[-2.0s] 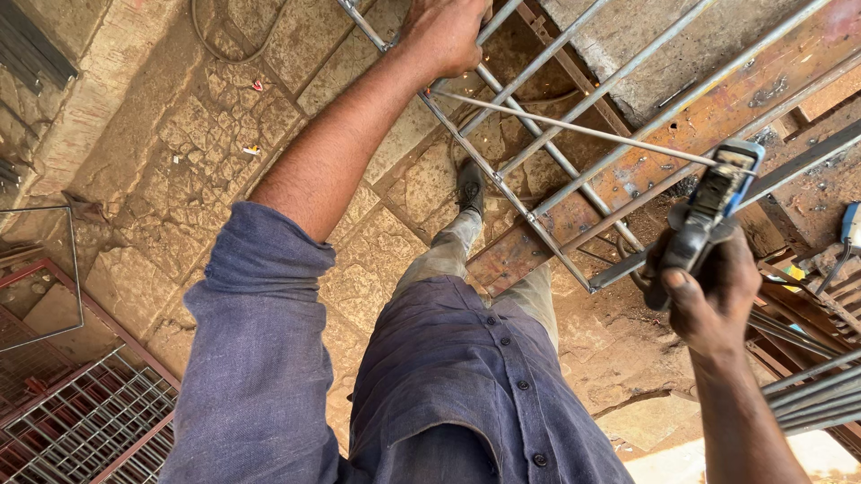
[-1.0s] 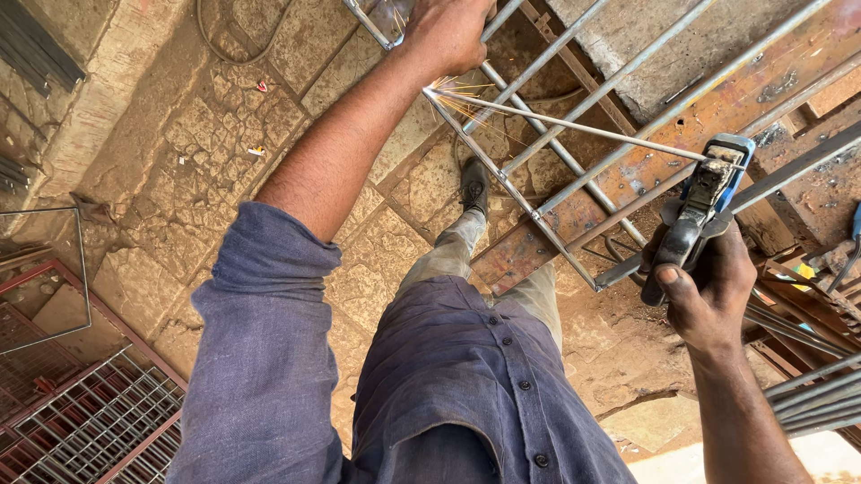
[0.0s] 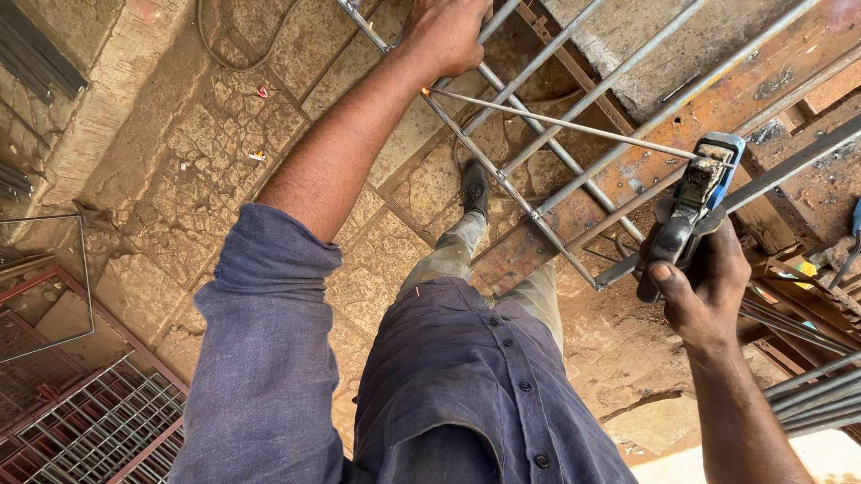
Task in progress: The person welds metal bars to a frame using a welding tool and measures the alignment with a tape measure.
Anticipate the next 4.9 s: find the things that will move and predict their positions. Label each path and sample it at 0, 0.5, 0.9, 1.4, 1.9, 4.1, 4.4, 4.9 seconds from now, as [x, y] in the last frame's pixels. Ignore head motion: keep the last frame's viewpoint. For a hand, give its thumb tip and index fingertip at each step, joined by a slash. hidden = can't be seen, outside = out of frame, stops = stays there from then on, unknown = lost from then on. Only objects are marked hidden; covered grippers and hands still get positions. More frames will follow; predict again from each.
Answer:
blue and black welding electrode holder with rod: [690, 215] [690, 216] [691, 216] [690, 217] [685, 227] hidden outside outside
left hand: [471, 46]/[481, 19] [470, 39]/[485, 10] [470, 43]/[487, 8] [470, 44]/[484, 8] [473, 42]/[488, 6] [303, 1]/outside [288, 27]/outside [293, 33]/[291, 25]
right hand: [658, 264]/[672, 210] [658, 269]/[671, 213] [660, 271]/[675, 215] [661, 264]/[671, 216] [663, 267]/[666, 216] outside outside outside

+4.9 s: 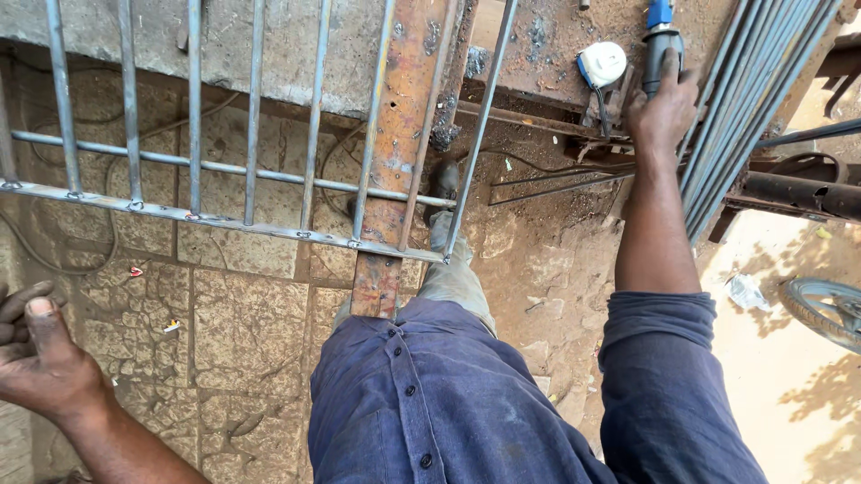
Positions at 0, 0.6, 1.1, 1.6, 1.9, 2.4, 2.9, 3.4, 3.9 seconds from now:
blue and black welding electrode holder with rod: [662, 43] [664, 56] [654, 88] stops
white and blue tape measure: [601, 65] [601, 65] [599, 68] [472, 183] [363, 280] [378, 271] [345, 231] [362, 217] [401, 213]
left hand: [43, 312]/[46, 300] [70, 317]/[31, 303] [104, 292]/[63, 281] [285, 290]/[274, 283] [357, 275]/[351, 258] [234, 252]/[230, 245] [208, 189]/[213, 178] [287, 142]/[284, 133] [285, 141]/[279, 153]
right hand: [647, 96]/[679, 45] [656, 103]/[685, 61] [597, 88]/[636, 39] unknown

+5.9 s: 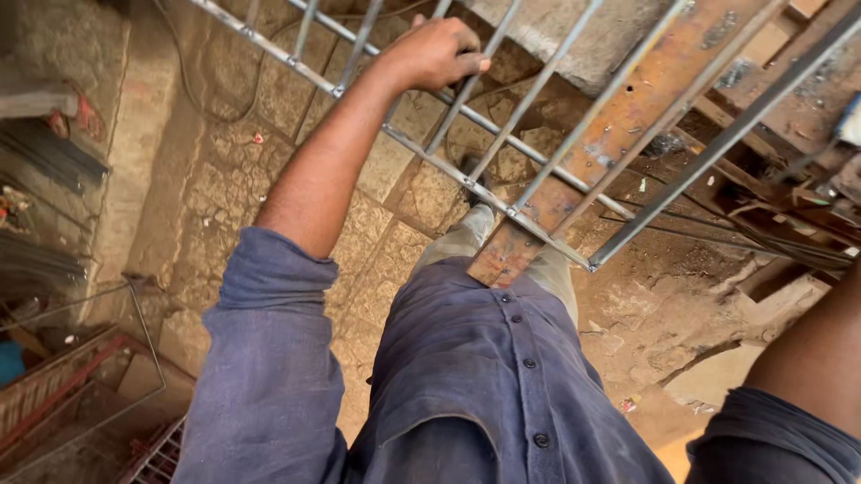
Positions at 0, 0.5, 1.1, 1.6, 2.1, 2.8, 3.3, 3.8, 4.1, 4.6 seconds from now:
blue and black welding electrode holder with rod: hidden hidden [805, 200] [711, 201] [713, 186] [726, 168] [707, 220] [664, 231] [661, 232] [659, 242]

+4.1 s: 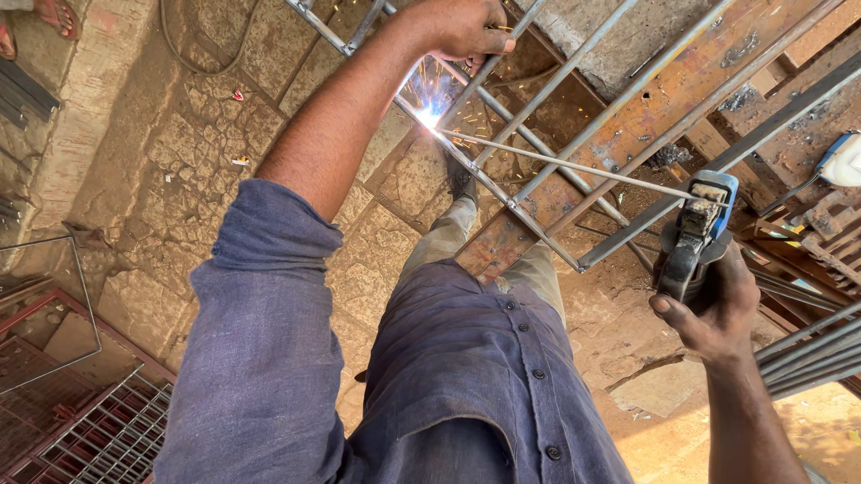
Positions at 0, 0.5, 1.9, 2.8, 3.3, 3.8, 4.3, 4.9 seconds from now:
blue and black welding electrode holder with rod: [694, 238] [689, 248] [679, 249] [667, 247] [678, 233] outside outside outside
left hand: [513, 46]/[488, 55] [512, 43]/[496, 46] [514, 42]/[495, 44] [511, 42]/[495, 27] [506, 33]/[482, 42] [507, 36]/[484, 25] [510, 16]/[481, 12] [513, 23]/[493, 11]
right hand: [655, 302]/[682, 233] [652, 305]/[675, 241] [647, 299]/[658, 249] [659, 276]/[648, 239] [674, 266]/[657, 225] outside [844, 256]/outside [807, 160]/outside

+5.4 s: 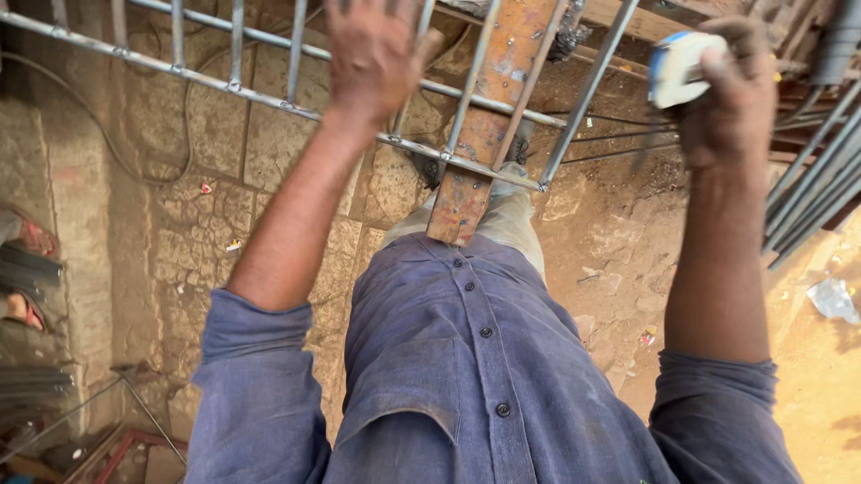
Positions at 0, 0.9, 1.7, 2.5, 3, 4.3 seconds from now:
white and blue tape measure: [683, 69] [633, 215] [668, 215] [673, 223] [615, 199] outside
right hand: [691, 56]/[711, 22] [630, 218]/[619, 199] [648, 210]/[638, 198] [664, 228]/[652, 206] [616, 208]/[602, 184] outside

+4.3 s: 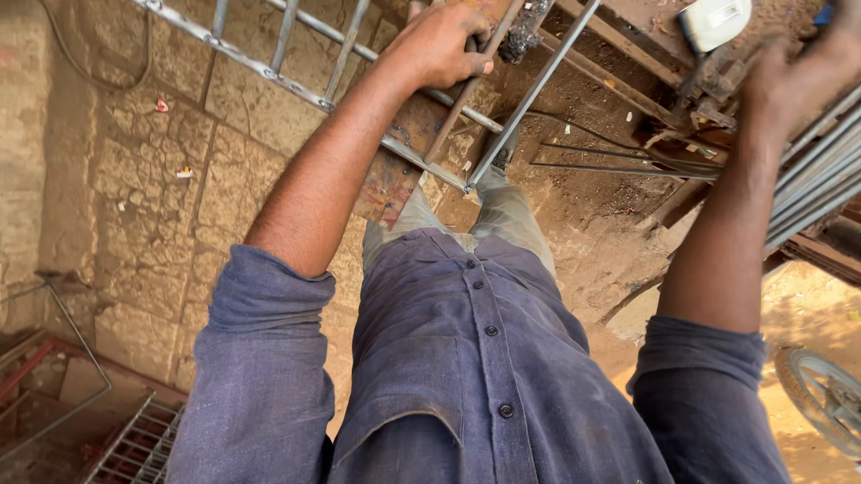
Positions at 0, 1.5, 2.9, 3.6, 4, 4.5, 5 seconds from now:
blue and black welding electrode holder with rod: [823, 19] [800, 173] [671, 169] [671, 171] [674, 172] [672, 192] [666, 203]
left hand: [489, 70]/[478, 55] [473, 68]/[458, 61] [468, 58]/[467, 37] [470, 54]/[460, 45] stops
right hand: [777, 43]/[802, 11] [794, 214]/[785, 190] [644, 244]/[662, 164] [641, 248]/[658, 169] [645, 244]/[662, 174] [640, 250]/[659, 192] [632, 256]/[652, 201]

